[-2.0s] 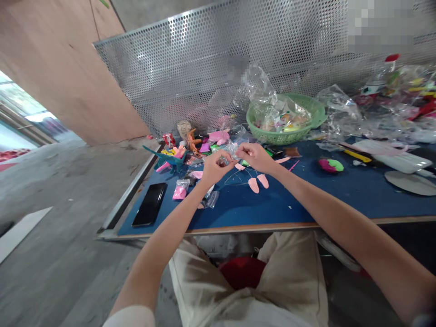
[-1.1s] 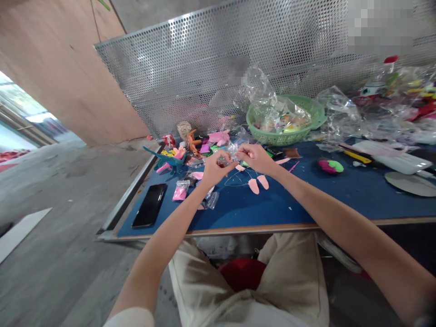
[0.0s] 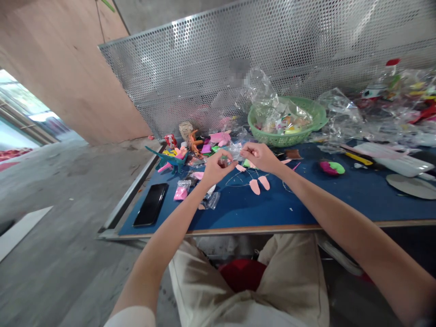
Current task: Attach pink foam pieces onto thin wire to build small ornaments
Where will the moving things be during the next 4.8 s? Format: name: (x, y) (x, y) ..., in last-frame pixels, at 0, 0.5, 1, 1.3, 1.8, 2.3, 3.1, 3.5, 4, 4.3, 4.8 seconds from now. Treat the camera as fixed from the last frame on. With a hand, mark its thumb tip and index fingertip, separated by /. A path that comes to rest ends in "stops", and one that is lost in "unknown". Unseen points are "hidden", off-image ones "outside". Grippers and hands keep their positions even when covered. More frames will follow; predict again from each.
small clear plastic bag: (234, 153) (238, 149) (238, 149) (238, 149) (239, 149) (239, 147) (240, 145) (246, 138) (236, 148) stops
pale pink foam clay lump: hidden hidden hidden hidden hidden hidden (226, 150) (222, 144) (224, 149) (228, 152) (234, 156)
left hand: (239, 163)/(230, 162) (235, 162)/(233, 154) (231, 157)/(231, 153) (232, 159)/(231, 153) (232, 158)/(229, 149) (236, 160)/(233, 147) (230, 154)/(229, 149) (219, 144)/(219, 142) (226, 149)/(224, 146) (236, 156)/(236, 151) (236, 156)/(236, 151)
right hand: (239, 152)/(245, 158) (247, 146)/(251, 152) (247, 147)/(251, 152) (247, 146)/(250, 152) (249, 143)/(253, 148) (246, 143)/(251, 149) (247, 143)/(252, 149) (257, 133)/(262, 141) (247, 145)/(239, 131) (231, 161)/(220, 144) (233, 165)/(231, 137)

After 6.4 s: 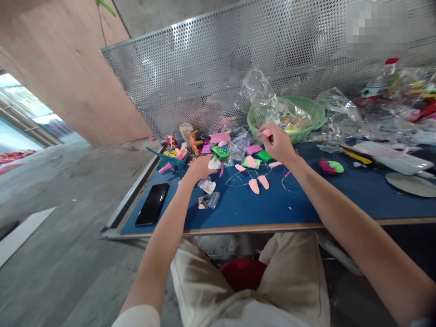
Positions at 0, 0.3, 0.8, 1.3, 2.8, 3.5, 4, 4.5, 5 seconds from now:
black smartphone: (153, 203) (153, 203) (153, 203) (153, 203) (153, 203) (154, 201) (154, 201) (174, 199) (206, 195)
pale pink foam clay lump: (263, 130) (256, 138) (245, 150) (248, 156) (248, 140) (249, 143) hidden hidden hidden
small bag of white clay: (214, 163) (211, 143) (230, 154) (230, 160) (222, 169) (218, 172) stops
left hand: (214, 170)/(214, 157) (217, 155)/(211, 150) (230, 162)/(223, 169) (233, 165)/(228, 176) (227, 166)/(218, 168) (165, 197)/(147, 195) (166, 196)/(150, 192) (171, 185)/(179, 185) (184, 180)/(214, 176)
right hand: (258, 135)/(258, 132) (259, 134)/(251, 138) (233, 158)/(232, 150) (234, 161)/(233, 157) (251, 135)/(245, 136) (251, 138)/(242, 139) (240, 159)/(240, 163) (241, 158)/(246, 166) (235, 168)/(246, 172)

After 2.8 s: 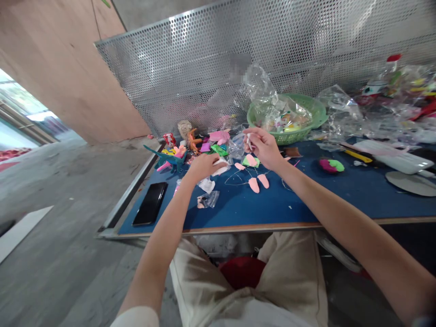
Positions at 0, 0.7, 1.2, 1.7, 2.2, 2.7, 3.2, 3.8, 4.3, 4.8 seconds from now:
black smartphone: (151, 203) (152, 200) (153, 200) (173, 198) (205, 194) (215, 169) stops
left hand: (227, 164)/(218, 166) (164, 196)/(145, 194) (165, 194)/(148, 191) (169, 184)/(177, 184) (182, 178)/(213, 174) (184, 158)/(221, 151) (188, 158)/(221, 154) (187, 159)/(222, 155) (189, 160)/(224, 158) (187, 160)/(226, 160)
right hand: (251, 133)/(245, 133) (251, 136)/(242, 137) (240, 157)/(240, 162) (241, 156)/(246, 164) (235, 166)/(246, 170) (227, 186)/(241, 181) (227, 175)/(242, 175) (231, 158)/(247, 167) stops

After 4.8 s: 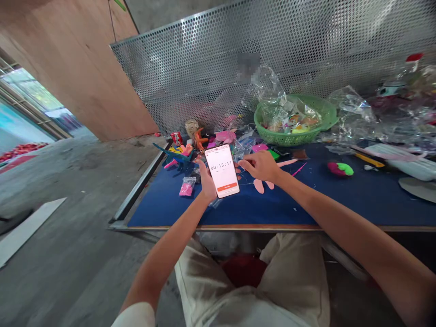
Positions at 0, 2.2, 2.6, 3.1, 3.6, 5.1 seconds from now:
black smartphone: (222, 171) (161, 194) (167, 195) (166, 191) stops
left hand: (194, 158)/(231, 160) (156, 175)/(163, 184) (183, 174)/(180, 175) (243, 153)/(245, 147) (243, 158)/(243, 166) (247, 165)/(245, 157)
right hand: (238, 160)/(254, 168) (244, 155)/(236, 140) (242, 156)/(236, 150) (240, 158)/(239, 140) (237, 163)/(233, 155) (245, 158)/(242, 155)

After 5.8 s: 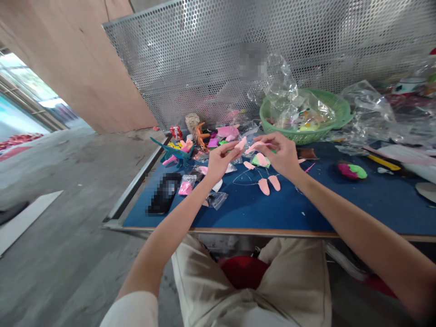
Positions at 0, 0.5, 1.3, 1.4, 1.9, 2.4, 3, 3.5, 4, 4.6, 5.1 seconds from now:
pale pink foam clay lump: (249, 145) (248, 148) (242, 158) (244, 159) (288, 141) (277, 143) (279, 143) (283, 146) (286, 142) (278, 149) (273, 151)
bright pink foam clay lump: hidden hidden hidden hidden hidden hidden hidden hidden hidden (235, 131) (225, 121)
left hand: (238, 148)/(240, 142) (242, 150)/(243, 147) (248, 155)/(251, 155) (251, 156)/(252, 160) (214, 139)/(215, 145) (181, 129)/(186, 138) (186, 131)/(188, 141) (192, 134)/(191, 144) (202, 136)/(203, 145) (234, 138)/(231, 136) (224, 118)/(227, 120)
right hand: (256, 145)/(260, 144) (255, 146)/(251, 144) (241, 167)/(239, 145) (240, 168)/(236, 149) (279, 135)/(273, 134) (272, 136)/(262, 134) (277, 139)/(269, 144) (275, 142)/(265, 133) (273, 140)/(272, 134) (264, 144)/(262, 145) (263, 146)/(258, 149)

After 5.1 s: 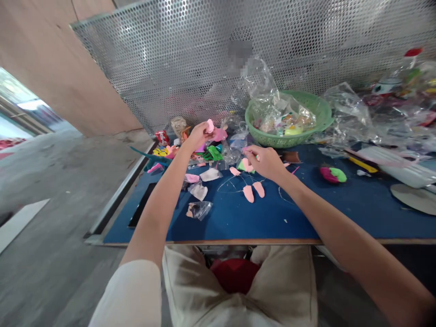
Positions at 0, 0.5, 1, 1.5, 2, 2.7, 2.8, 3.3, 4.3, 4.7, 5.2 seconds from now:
pale pink foam clay lump: (258, 157) (251, 149) (245, 140) (247, 145) (239, 160) (255, 146) (254, 145) (252, 146) (254, 148) (264, 144) hidden
bright pink foam clay lump: (210, 126) (195, 143) (208, 155) (212, 158) (222, 161) (186, 139) (183, 137) (196, 145) (198, 150) (196, 156) (201, 159)
left hand: (209, 123)/(213, 125) (189, 121)/(205, 138) (205, 140)/(209, 145) (203, 142)/(214, 150) (227, 159)/(230, 156) (180, 134)/(185, 129) (180, 134)/(181, 128) (196, 140)/(200, 141) (201, 143)/(204, 140) (186, 138)/(200, 152) (195, 140)/(203, 140)
right hand: (247, 152)/(243, 155) (231, 145)/(228, 145) (268, 111)/(237, 130) (243, 143)/(238, 136) (236, 166)/(237, 153) (253, 147)/(248, 143) (252, 147)/(247, 141) (248, 150)/(246, 140) (248, 151)/(248, 145) (258, 143)/(257, 150) (257, 146)/(255, 149)

